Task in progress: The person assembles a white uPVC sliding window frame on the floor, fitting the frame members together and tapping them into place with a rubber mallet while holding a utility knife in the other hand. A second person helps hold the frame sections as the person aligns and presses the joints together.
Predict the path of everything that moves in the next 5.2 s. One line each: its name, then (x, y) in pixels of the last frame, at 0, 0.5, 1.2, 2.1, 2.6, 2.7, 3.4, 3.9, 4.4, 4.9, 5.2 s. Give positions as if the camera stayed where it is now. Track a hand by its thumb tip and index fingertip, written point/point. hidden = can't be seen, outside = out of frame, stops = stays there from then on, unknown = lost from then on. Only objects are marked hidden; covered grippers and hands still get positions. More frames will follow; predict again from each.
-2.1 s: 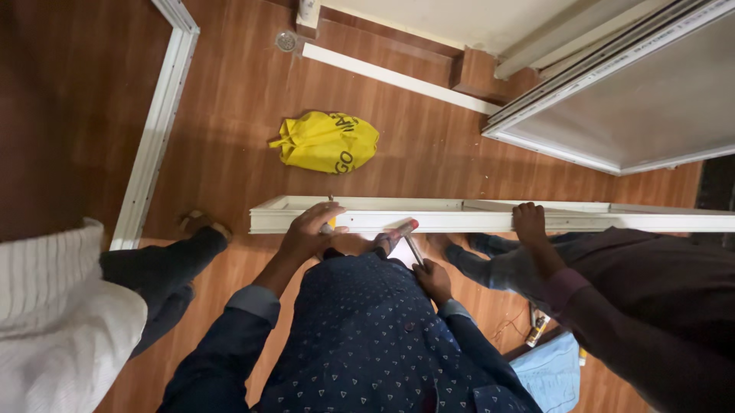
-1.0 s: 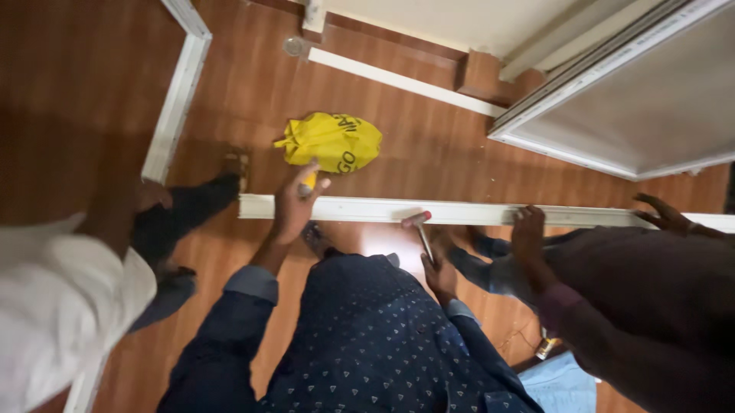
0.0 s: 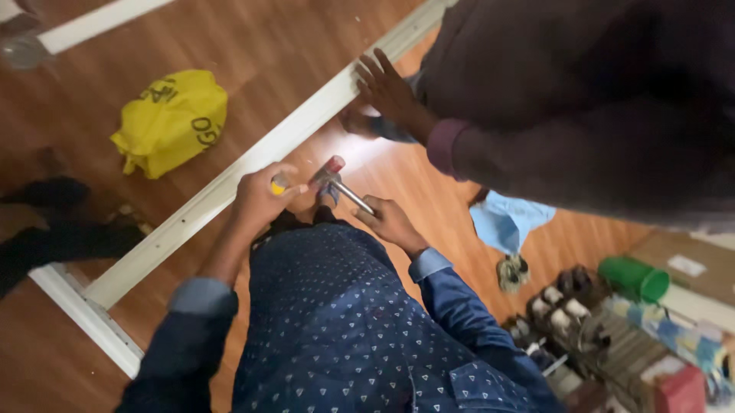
red-headed mallet with metal shaft: (350, 195) (436, 293) (483, 269) (611, 108) (635, 32) (631, 30) (641, 15) outside outside outside outside
yellow-handled chisel: (279, 185) (389, 182) (502, 179) outside outside outside outside outside outside outside outside
white uPVC frame with frosted panes and crossbar: (345, 89) (327, 91) (327, 91) outside outside outside outside stops
left hand: (303, 187)/(291, 172) (345, 214)/(345, 196) (507, 191)/(507, 179) outside outside outside outside outside outside outside outside
right hand: (356, 212)/(364, 214) (425, 298)/(422, 304) (478, 277)/(476, 281) (608, 112)/(604, 118) (627, 38)/(625, 44) (625, 35)/(623, 41) (634, 20)/(630, 25) outside outside outside outside

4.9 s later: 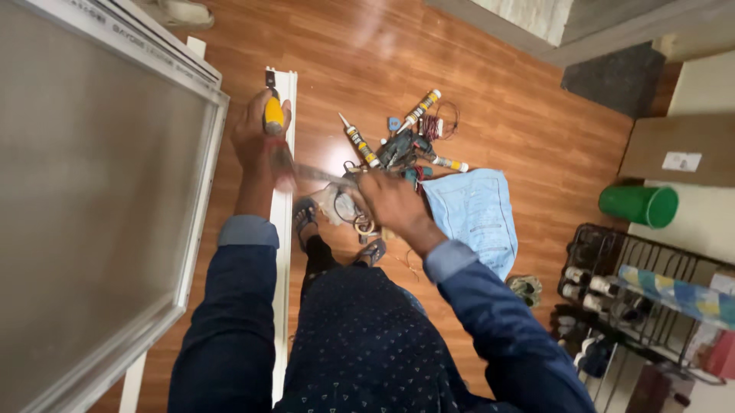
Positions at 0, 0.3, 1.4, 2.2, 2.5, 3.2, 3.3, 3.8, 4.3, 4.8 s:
red-headed mallet with metal shaft: (322, 176) (319, 154) (393, 245) (397, 242) (401, 312) (415, 265) (419, 268) (415, 277) (421, 276) (402, 242)
yellow-handled chisel: (272, 101) (272, 91) (304, 127) (326, 135) (332, 136) (327, 148) (334, 154) (339, 156) (346, 159) (341, 148)
left hand: (288, 100)/(266, 87) (289, 96)/(267, 81) (319, 140)/(297, 121) (339, 142)/(319, 127) (347, 140)/(328, 126) (340, 156)/(318, 142) (348, 162)/(326, 149) (354, 167)/(334, 152) (362, 166)/(344, 154) (355, 156)/(337, 142)
right hand: (355, 199)/(365, 187) (347, 190)/(360, 180) (400, 262)/(410, 257) (408, 262)/(419, 257) (396, 262)/(410, 247) (420, 282)/(428, 276) (422, 288)/(431, 286) (421, 294)/(428, 291) (426, 293)/(434, 289) (414, 263)/(426, 255)

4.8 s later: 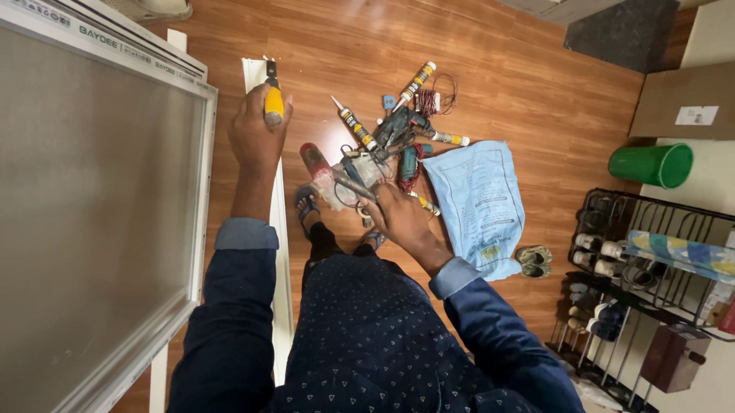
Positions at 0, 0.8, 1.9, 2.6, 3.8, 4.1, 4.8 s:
red-headed mallet with metal shaft: (350, 185) (328, 172) (387, 209) (406, 205) (471, 228) (468, 262) (469, 262)
yellow-handled chisel: (273, 93) (259, 83) (239, 72) (318, 175) (483, 250) (489, 289) (491, 288)
white uPVC frame with frosted panes and crossbar: (281, 298) (281, 298) (281, 298) (281, 298) (293, 406) (293, 412) (303, 412)
left hand: (291, 100)/(267, 86) (276, 88)/(251, 74) (259, 68)/(237, 64) (323, 197)/(314, 180) (298, 369)/(260, 382) (297, 370)/(260, 375) (316, 364)/(294, 364)
right hand: (365, 204)/(378, 196) (345, 193)/(357, 181) (392, 231)/(403, 235) (401, 232)/(401, 238) (469, 251)/(473, 250) (475, 293)/(478, 280) (480, 293)/(483, 278)

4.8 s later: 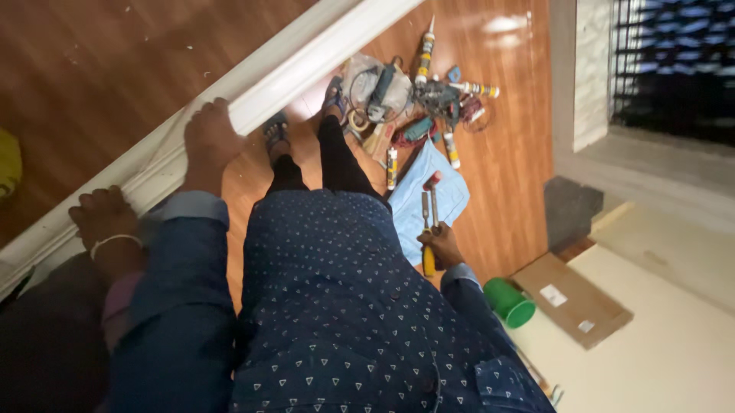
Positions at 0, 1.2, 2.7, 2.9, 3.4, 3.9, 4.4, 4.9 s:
red-headed mallet with metal shaft: (434, 204) (436, 161) (424, 155) (423, 164) (416, 184) (413, 193) (480, 129) outside
yellow-handled chisel: (427, 239) (435, 197) (425, 164) (421, 173) (412, 197) (438, 181) (466, 164) outside
white uPVC frame with frosted panes and crossbar: (155, 166) (127, 167) (107, 176) (106, 172) (101, 166) (94, 167) (97, 183) (126, 173)
left hand: (243, 132)/(223, 108) (223, 198)/(191, 187) (315, 121)/(296, 120) (314, 120)/(299, 115) (309, 127)/(300, 129) (307, 123)/(283, 100) (297, 130)/(275, 127) (290, 127)/(271, 132)
right hand: (417, 234)/(427, 227) (424, 198)/(433, 189) (428, 172)/(429, 174) (423, 184)/(429, 184) (413, 207)/(418, 207) (411, 214)/(416, 215) (461, 149)/(454, 150) outside

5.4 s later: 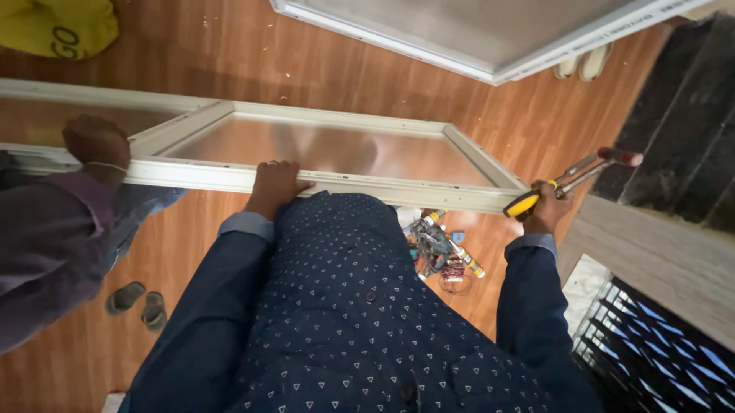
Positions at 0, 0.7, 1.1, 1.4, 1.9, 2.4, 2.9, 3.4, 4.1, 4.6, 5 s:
red-headed mallet with metal shaft: (583, 177) (625, 196) (651, 199) (658, 209) (661, 210) (647, 210) (641, 200) (634, 190) (505, 175) (427, 213) (465, 308)
yellow-handled chisel: (547, 189) (576, 201) (602, 199) (609, 208) (610, 216) (603, 211) (595, 205) (593, 193) (469, 209) (408, 255) (434, 219)
white uPVC frame with frosted panes and crossbar: (181, 130) (212, 122) (228, 120) (237, 126) (237, 134) (225, 134) (225, 125) (235, 117) (241, 129) stops
left hand: (312, 185)/(294, 176) (348, 186)/(329, 177) (369, 184)/(352, 172) (377, 192)/(360, 184) (370, 204)/(356, 195) (356, 197)/(344, 183) (340, 123)/(326, 154) (288, 27)/outside (418, 229)/(437, 196) (405, 281)/(427, 278) (435, 236)/(445, 214)
right hand: (543, 182)/(551, 181) (576, 187)/(600, 193) (598, 189)/(614, 195) (611, 196)/(622, 199) (617, 204)/(625, 209) (603, 197)/(611, 202) (598, 190)/(606, 194) (599, 179)/(615, 180) (469, 202)/(474, 195) (404, 241)/(405, 230) (447, 308)/(443, 312)

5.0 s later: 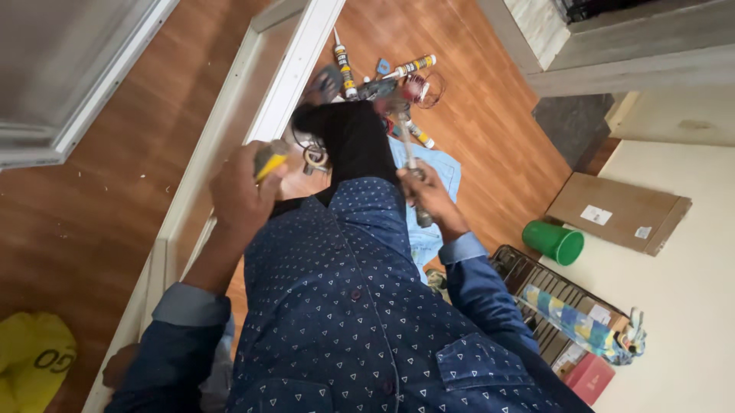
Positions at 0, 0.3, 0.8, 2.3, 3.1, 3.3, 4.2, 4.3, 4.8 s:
red-headed mallet with metal shaft: (408, 149) (448, 126) outside outside outside outside outside outside outside
yellow-handled chisel: (268, 165) (259, 150) (310, 35) (338, 32) (363, 72) (358, 57) (360, 46) (362, 44) (384, 37)
white uPVC frame with frosted panes and crossbar: (163, 275) (163, 275) (187, 221) (271, 106) (295, 108) (298, 100) (348, 100) stops
left hand: (289, 172)/(268, 148) (284, 131)/(267, 123) (334, 26)/(304, 15) (310, 16)/(309, 24) (338, 56)/(332, 65) (338, 40)/(331, 49) (367, 27)/(351, 39) (371, 22)/(350, 31) (388, 26)/(374, 26)
right hand: (399, 170)/(402, 175) (435, 145)/(439, 152) outside outside outside outside outside outside outside

